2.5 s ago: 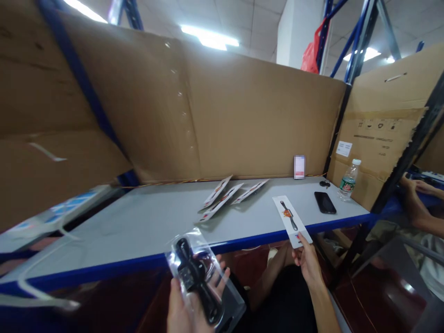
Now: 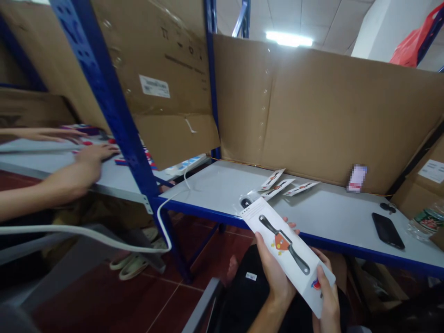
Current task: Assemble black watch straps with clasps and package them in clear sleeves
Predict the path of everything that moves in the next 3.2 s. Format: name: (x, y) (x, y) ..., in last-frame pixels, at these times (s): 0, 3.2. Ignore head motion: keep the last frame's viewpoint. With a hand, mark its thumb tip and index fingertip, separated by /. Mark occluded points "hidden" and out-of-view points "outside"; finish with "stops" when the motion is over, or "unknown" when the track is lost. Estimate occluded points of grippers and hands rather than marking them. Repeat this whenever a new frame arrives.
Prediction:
white printed backing card: (286, 248) (346, 203)
left hand: (259, 232)/(283, 220) (311, 206)/(311, 196)
right hand: (321, 263)/(313, 250) (326, 269)/(321, 272)

